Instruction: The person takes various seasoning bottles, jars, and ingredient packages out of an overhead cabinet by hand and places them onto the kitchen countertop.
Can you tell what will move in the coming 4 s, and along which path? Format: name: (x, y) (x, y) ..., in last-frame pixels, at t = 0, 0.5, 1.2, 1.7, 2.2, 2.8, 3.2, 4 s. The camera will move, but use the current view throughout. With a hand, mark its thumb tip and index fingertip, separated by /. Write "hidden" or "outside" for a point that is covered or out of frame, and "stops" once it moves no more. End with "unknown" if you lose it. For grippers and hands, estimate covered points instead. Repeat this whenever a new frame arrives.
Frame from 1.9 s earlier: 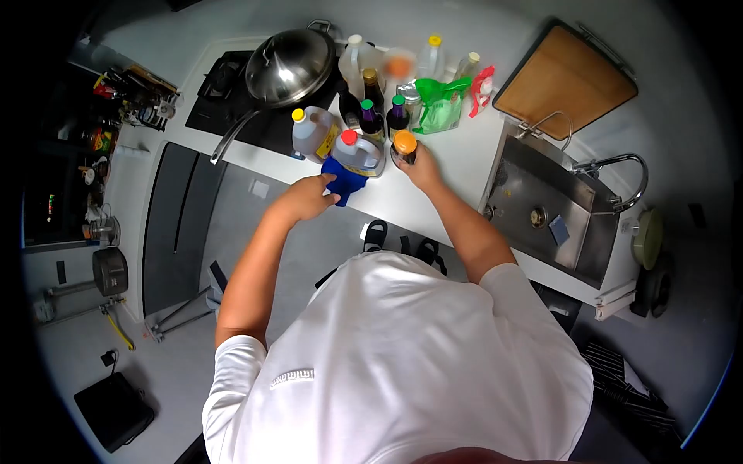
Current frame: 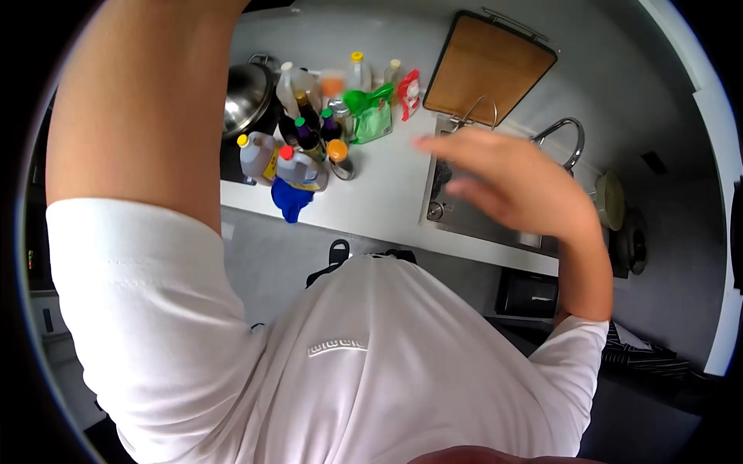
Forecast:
clear jar of white powder: hidden hidden hidden hidden hidden hidden (634, 128) (422, 142)
pink-handled knife sharpener: hidden hidden hidden hidden hidden hidden (436, 15) (391, 153)

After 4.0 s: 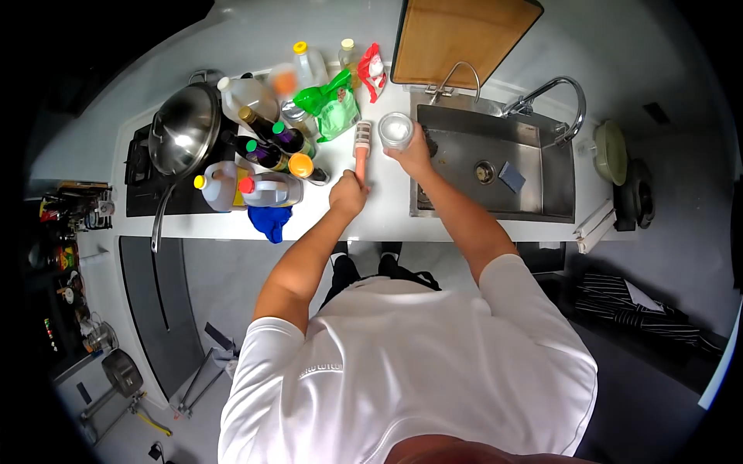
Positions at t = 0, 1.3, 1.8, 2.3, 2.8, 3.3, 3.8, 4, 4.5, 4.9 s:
clear jar of white powder: (396, 131) (393, 112) stops
brown sugar pouch with checkered top: hidden hidden hidden hidden (354, 184) (324, 195) (324, 223) stops

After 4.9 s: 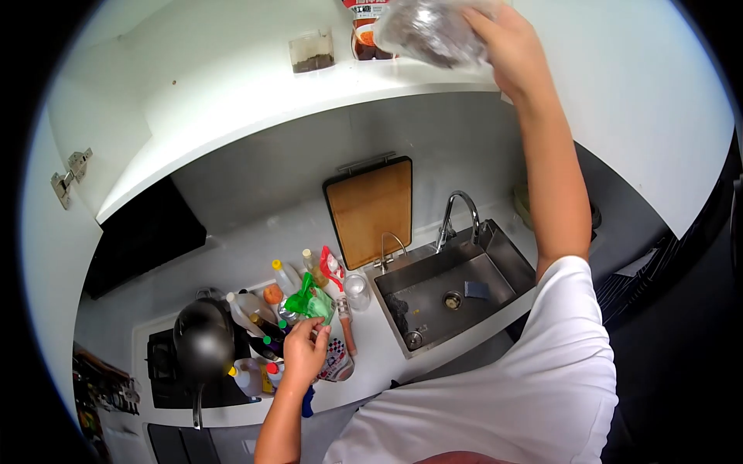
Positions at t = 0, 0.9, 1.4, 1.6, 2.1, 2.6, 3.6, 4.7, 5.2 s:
brown sugar pouch with checkered top: (367, 24) (367, 24) (367, 24) (367, 24) (367, 24) (375, 23) (350, 274) (319, 334) (315, 334)
clear plastic bag of spices: (434, 32) (380, 347) stops
left hand: (326, 330)/(320, 322) (355, 337)/(355, 339) (317, 278)/(315, 274) unknown
right hand: (470, 16)/(461, 8) (389, 358)/(388, 348) (394, 317)/(385, 299) unknown

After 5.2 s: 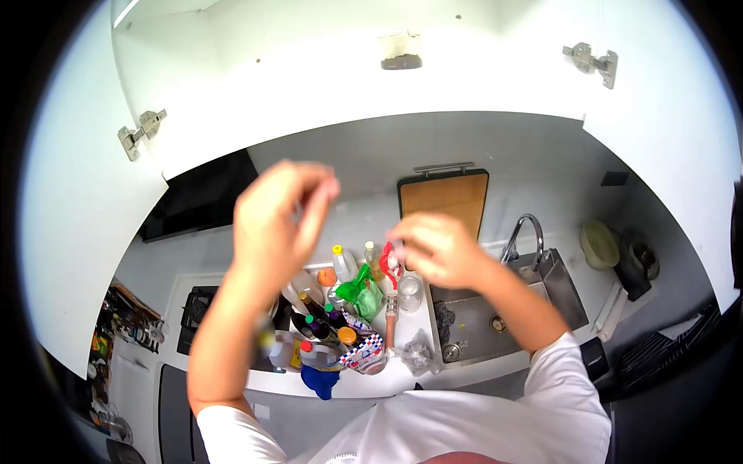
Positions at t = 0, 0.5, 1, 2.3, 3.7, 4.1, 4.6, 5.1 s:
small clear jar of dark spice: (401, 51) (411, 50) (404, 51) (458, 359) (422, 324) stops
left hand: (326, 186)/(327, 177) (411, 42)/(392, 12) (426, 45)/(396, 28) (454, 374)/(453, 331) (369, 356)/(365, 356) (385, 330)/(385, 329) (440, 338)/(427, 340) (462, 372)/(465, 351)
right hand: (400, 254)/(396, 238) (483, 40)/(486, 39) (468, 52)/(472, 38) (463, 377)/(470, 338) (433, 333)/(451, 307) (463, 334)/(464, 324) (477, 332)/(478, 321) (480, 395)/(490, 377)

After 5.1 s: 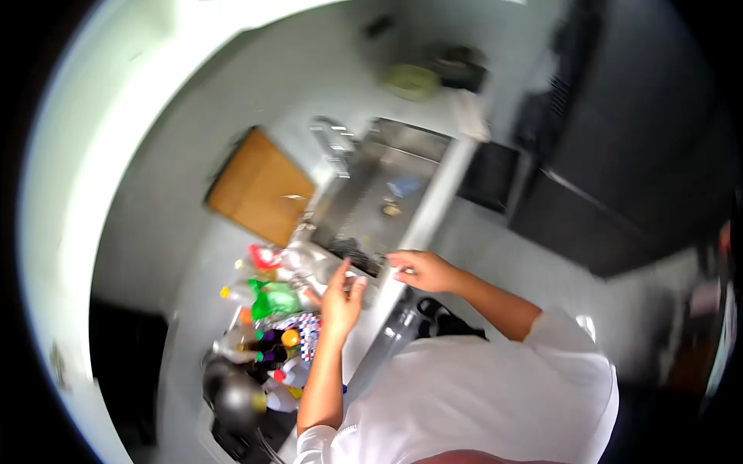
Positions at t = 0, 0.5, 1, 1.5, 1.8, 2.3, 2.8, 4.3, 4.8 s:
left hand: (360, 278)/(347, 262) (454, 312)/(448, 294) (461, 332)/(447, 321) (370, 383)/(356, 378) (348, 394)/(337, 389) (358, 390)/(348, 391) (340, 362)/(326, 360) (354, 378)/(344, 381) (349, 357)/(339, 358)
right hand: (396, 277)/(389, 257) (511, 308)/(511, 291) (526, 305)/(524, 287) (414, 350)/(401, 331) (358, 326)/(345, 307) (297, 274)/(279, 256) (289, 264)/(276, 235) (295, 268)/(288, 239) (314, 287)/(322, 270)

